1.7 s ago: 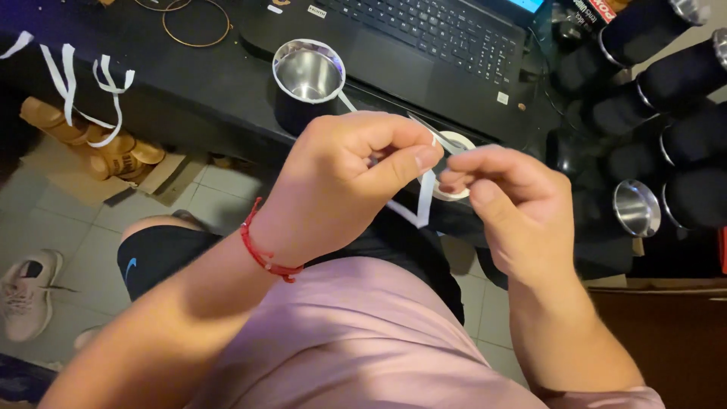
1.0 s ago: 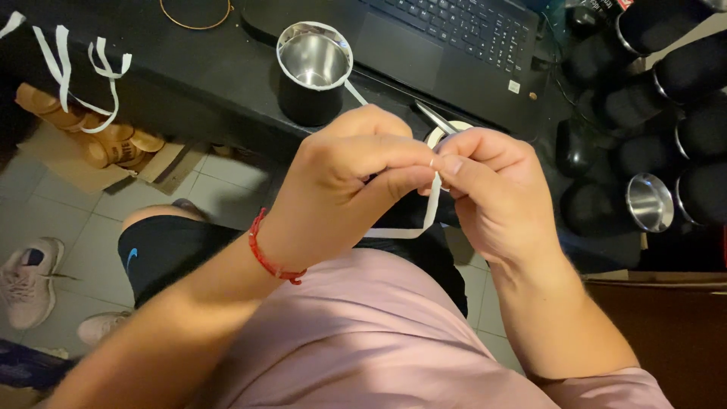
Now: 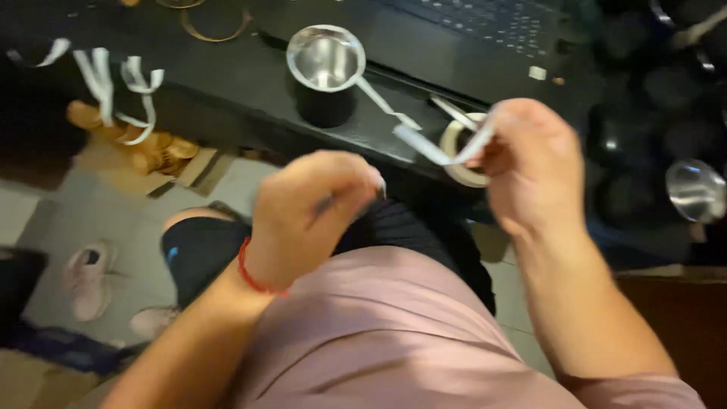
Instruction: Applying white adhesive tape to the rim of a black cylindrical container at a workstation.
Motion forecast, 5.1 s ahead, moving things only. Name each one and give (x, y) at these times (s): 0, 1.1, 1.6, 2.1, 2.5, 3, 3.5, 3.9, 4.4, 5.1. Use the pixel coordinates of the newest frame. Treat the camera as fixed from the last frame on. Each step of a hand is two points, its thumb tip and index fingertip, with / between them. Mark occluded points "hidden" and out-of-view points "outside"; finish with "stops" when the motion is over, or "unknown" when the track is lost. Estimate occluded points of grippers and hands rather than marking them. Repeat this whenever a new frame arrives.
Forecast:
white tape strip: (445, 159) (456, 238) (449, 241) (447, 243) (431, 245) (415, 225) (388, 198) (404, 191) (394, 266) (526, 201)
small white tape scrap: (382, 189) (245, 106) hidden hidden hidden outside hidden hidden hidden hidden
left hand: (366, 186)/(375, 188) (232, 123)/(223, 70) (223, 101)/(234, 92) (177, 126)/(189, 114) (73, 6)/(70, 60) outside (295, 150)/(303, 141) (406, 201)/(399, 202) (388, 300)/(400, 280) (362, 116)/(277, 32)
right hand: (495, 113)/(492, 122) (490, 191)/(487, 199) (480, 195)/(478, 204) (476, 199)/(474, 205) (458, 202)/(457, 214) (439, 189)/(437, 200) (421, 164)/(418, 177) (417, 178)/(412, 183) (432, 248)/(386, 230) (518, 216)/(507, 215)

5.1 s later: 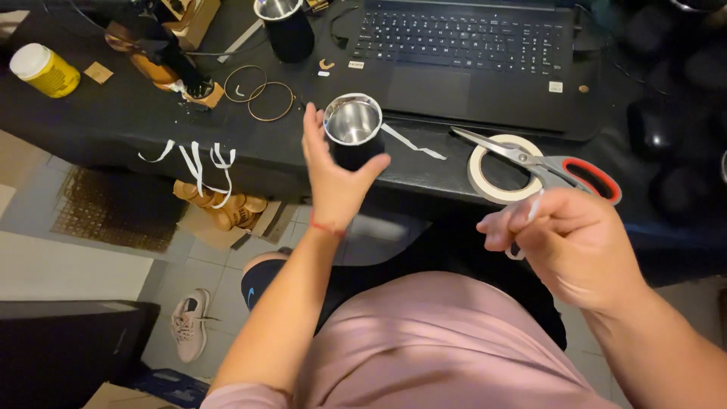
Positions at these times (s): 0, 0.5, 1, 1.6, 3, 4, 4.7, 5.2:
black cup with steel interior: (354, 131) (396, 264) (397, 291) (385, 294) (391, 296) (391, 299) (386, 319) (378, 325)
white tape strip: (530, 212) (491, 260) (472, 259) (430, 285) (425, 280) (417, 281) (409, 298) (398, 299)
left hand: (385, 158)/(310, 107) (383, 254)/(412, 232) (371, 268)/(422, 248) (357, 254)/(387, 227) (391, 276)/(392, 259) (367, 279)/(397, 260) (348, 280)/(407, 270) (339, 279)/(409, 265)
right hand: (523, 226)/(516, 227) (493, 270)/(500, 285) (476, 269)/(485, 279) (430, 284)/(425, 298) (439, 279)/(450, 290) (425, 267)/(446, 282) (422, 302)/(443, 287) (426, 288)/(417, 285)

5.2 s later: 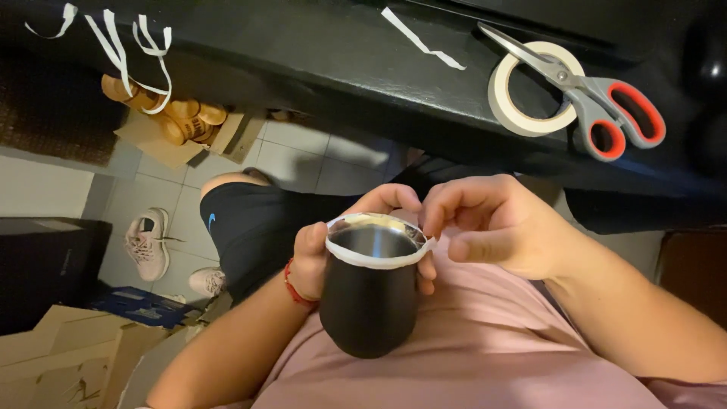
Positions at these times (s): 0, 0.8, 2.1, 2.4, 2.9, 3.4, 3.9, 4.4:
black cup with steel interior: (371, 284) (380, 302) (410, 282) (426, 284) (445, 301) (423, 277) (412, 239) (433, 262)
white tape strip: (403, 260) (399, 297) hidden hidden hidden hidden hidden hidden
left hand: (325, 231)/(415, 212) (329, 255)/(441, 207) (378, 281)/(394, 275) (406, 318)/(422, 279) (375, 348)/(417, 234) (440, 346)/(441, 212) (395, 324)/(368, 178) (440, 369)/(403, 196)
right hand: (449, 252)/(430, 243) (443, 278)/(428, 263) (487, 227)/(416, 193) (483, 267)/(374, 204) (506, 240)/(363, 215) (460, 343)/(421, 141) (460, 290)/(422, 173) (487, 276)/(449, 161)

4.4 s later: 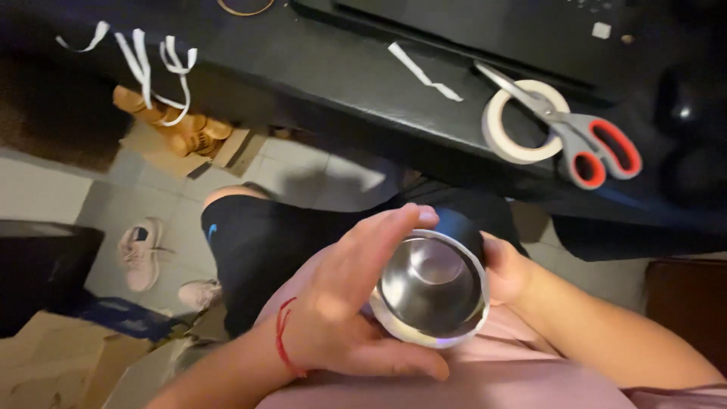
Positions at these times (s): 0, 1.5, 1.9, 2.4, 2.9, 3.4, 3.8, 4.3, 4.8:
black cup with steel interior: (433, 278) (454, 254) (420, 293) (414, 278) (423, 220) (438, 220) (453, 240) (464, 257) (425, 217)
left hand: (439, 376)/(411, 216) (416, 294)/(439, 197) (411, 244)/(425, 239) (399, 262)/(420, 221) (391, 254)/(389, 160) (393, 266)/(405, 253) (399, 274)/(413, 271) (376, 259)/(398, 250) (373, 260)/(377, 244)
right hand: (482, 292)/(449, 187) (484, 287)/(425, 211) (466, 310)/(404, 229) (473, 289)/(402, 221) (473, 280)/(436, 190) (436, 293)/(480, 187) (434, 280)/(519, 209) (544, 272)/(522, 223) (427, 277)/(467, 178)

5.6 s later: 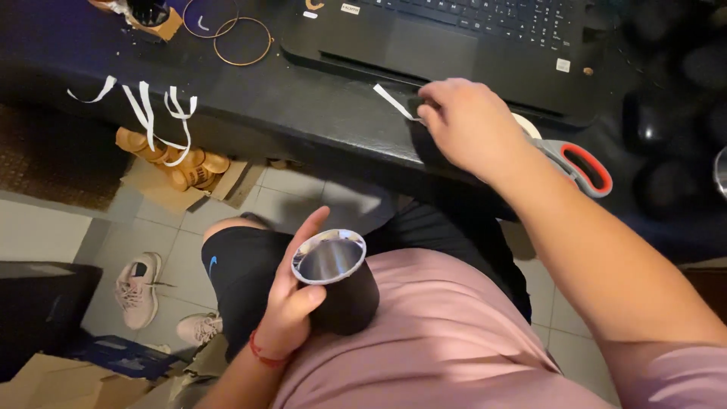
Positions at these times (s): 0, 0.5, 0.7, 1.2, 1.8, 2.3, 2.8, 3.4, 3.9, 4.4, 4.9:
black cup with steel interior: (336, 281) (327, 282) (326, 282) (324, 280) (350, 275) (383, 287) (386, 289) (372, 294) (372, 276) (390, 285) (384, 287)
white tape strip: (406, 112) (384, 97) (380, 96) (379, 131) (376, 198) (389, 219) (405, 211) (444, 181) (425, 257) (413, 289) (429, 261)
left hand: (322, 291)/(323, 211) (315, 295)/(317, 214) (313, 294)/(314, 215) (314, 296)/(308, 212) (364, 324)/(362, 225) (391, 339)/(397, 225) (392, 333)/(398, 228) (378, 330)/(391, 233) (387, 285)/(338, 189) (406, 306)/(389, 224) (387, 298)/(379, 214)
right hand: (427, 108)/(422, 101) (404, 111)/(405, 115) (396, 104)/(383, 91) (401, 86)/(396, 92) (407, 172)/(421, 177) (428, 189)/(408, 151) (410, 184)/(400, 204) (451, 144)/(448, 124) (457, 259)/(451, 157) (451, 290)/(444, 188) (463, 258)/(456, 176)

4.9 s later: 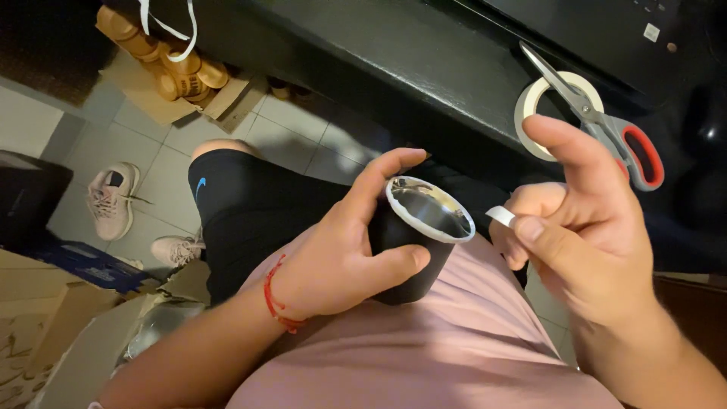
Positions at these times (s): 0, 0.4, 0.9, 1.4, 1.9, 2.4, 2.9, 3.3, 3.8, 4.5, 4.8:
black cup with steel interior: (417, 240) (408, 239) (409, 235) (412, 232) (415, 233) (412, 238) (411, 241) (407, 239) (404, 255) (411, 263) (408, 265)
white tape strip: (502, 217) (486, 233) (475, 230) (453, 234) (452, 237) (453, 236) (457, 234) (454, 233) (476, 239) (459, 236) (458, 239)
left hand: (421, 253)/(423, 155) (406, 246)/(423, 153) (404, 230)/(421, 152) (403, 228)/(414, 142) (437, 259)/(425, 163) (430, 232)/(415, 186) (420, 232)/(414, 181) (423, 241)/(420, 176) (391, 245)/(421, 181) (392, 247)/(432, 190) (385, 247)/(434, 191)
right hand: (520, 222)/(534, 124) (502, 240)/(511, 152) (490, 236)/(495, 154) (469, 242)/(466, 154) (468, 247)/(467, 152) (461, 251)/(479, 141) (463, 245)/(494, 134) (455, 242)/(471, 136) (503, 238)/(512, 130) (470, 231)/(481, 127) (466, 236)/(470, 129)

